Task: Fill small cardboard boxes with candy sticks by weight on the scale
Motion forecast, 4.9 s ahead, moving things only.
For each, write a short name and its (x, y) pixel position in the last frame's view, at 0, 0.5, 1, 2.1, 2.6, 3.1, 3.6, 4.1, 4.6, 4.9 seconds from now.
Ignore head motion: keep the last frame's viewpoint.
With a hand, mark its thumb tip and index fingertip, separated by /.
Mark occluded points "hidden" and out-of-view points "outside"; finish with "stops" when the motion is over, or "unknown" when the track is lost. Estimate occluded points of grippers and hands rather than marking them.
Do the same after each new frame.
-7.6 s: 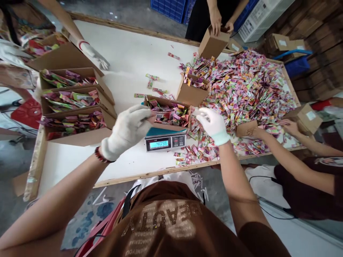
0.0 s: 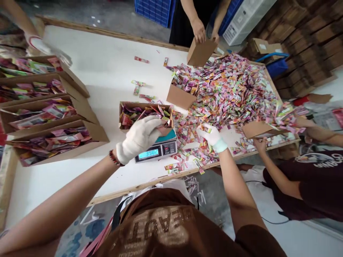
cardboard box of candy sticks: (146, 116) (146, 116) (147, 117) (62, 162) (46, 137) (48, 141) stops
cardboard box of candy sticks: (182, 96) (182, 96) (182, 96) (156, 119) (147, 128) (143, 132) (150, 128) stops
wrapped candy stick: hidden hidden hidden hidden hidden hidden hidden hidden (158, 117) (196, 111)
left hand: (164, 128)/(164, 127) (173, 140)/(164, 147) (145, 126)/(143, 120) (68, 171)/(77, 169) (75, 150)/(76, 144) (120, 136)/(112, 124) (146, 125)/(148, 128) (108, 149)/(109, 143) (94, 171)/(97, 165) (106, 158)/(109, 153)

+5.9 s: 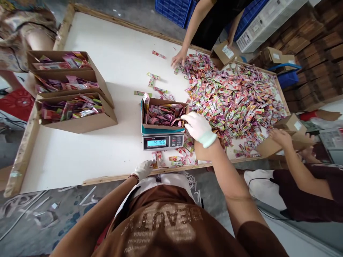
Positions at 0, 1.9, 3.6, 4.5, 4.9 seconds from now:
cardboard box of candy sticks: (207, 149) (211, 146) (164, 107) stops
left hand: (155, 167)/(152, 166) (162, 112)/(158, 115) unknown
right hand: (185, 124)/(180, 119) (213, 151)/(214, 152) (173, 110)/(170, 97) (211, 125)/(215, 112) (158, 107)/(163, 105)

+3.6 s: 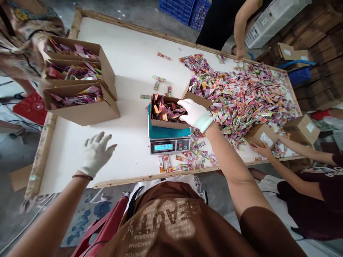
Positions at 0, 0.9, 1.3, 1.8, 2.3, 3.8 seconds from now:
cardboard box of candy sticks: (170, 112) (170, 112) (170, 112) (170, 112) (170, 112) (85, 106)
right hand: (181, 117)/(178, 104) (221, 132)/(225, 119) (167, 114)/(171, 112) (219, 123)/(215, 121) (225, 143)/(227, 146) (206, 113)/(210, 115)

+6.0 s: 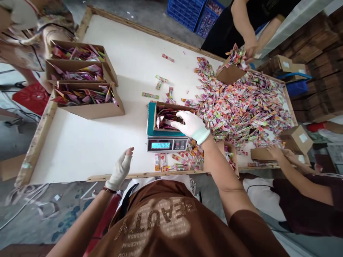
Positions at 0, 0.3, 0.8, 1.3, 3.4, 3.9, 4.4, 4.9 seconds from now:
cardboard box of candy sticks: (174, 118) (174, 118) (175, 119) (136, 122) (83, 108) stops
cardboard box of candy sticks: (222, 158) (222, 158) (222, 158) hidden (172, 119) (132, 141) (112, 124) (84, 102)
cardboard box of candy sticks: (232, 71) (232, 71) (232, 71) (232, 71) (232, 71) (195, 93) (202, 91) (174, 119)
left hand: (130, 151)/(133, 149) (147, 139)/(146, 130) (176, 124)/(175, 116) (139, 141)/(136, 140) (158, 132)/(159, 125) (131, 152)/(140, 150) unknown
right hand: (171, 123)/(175, 117) (176, 127)/(177, 126) (203, 115)/(201, 115) unknown

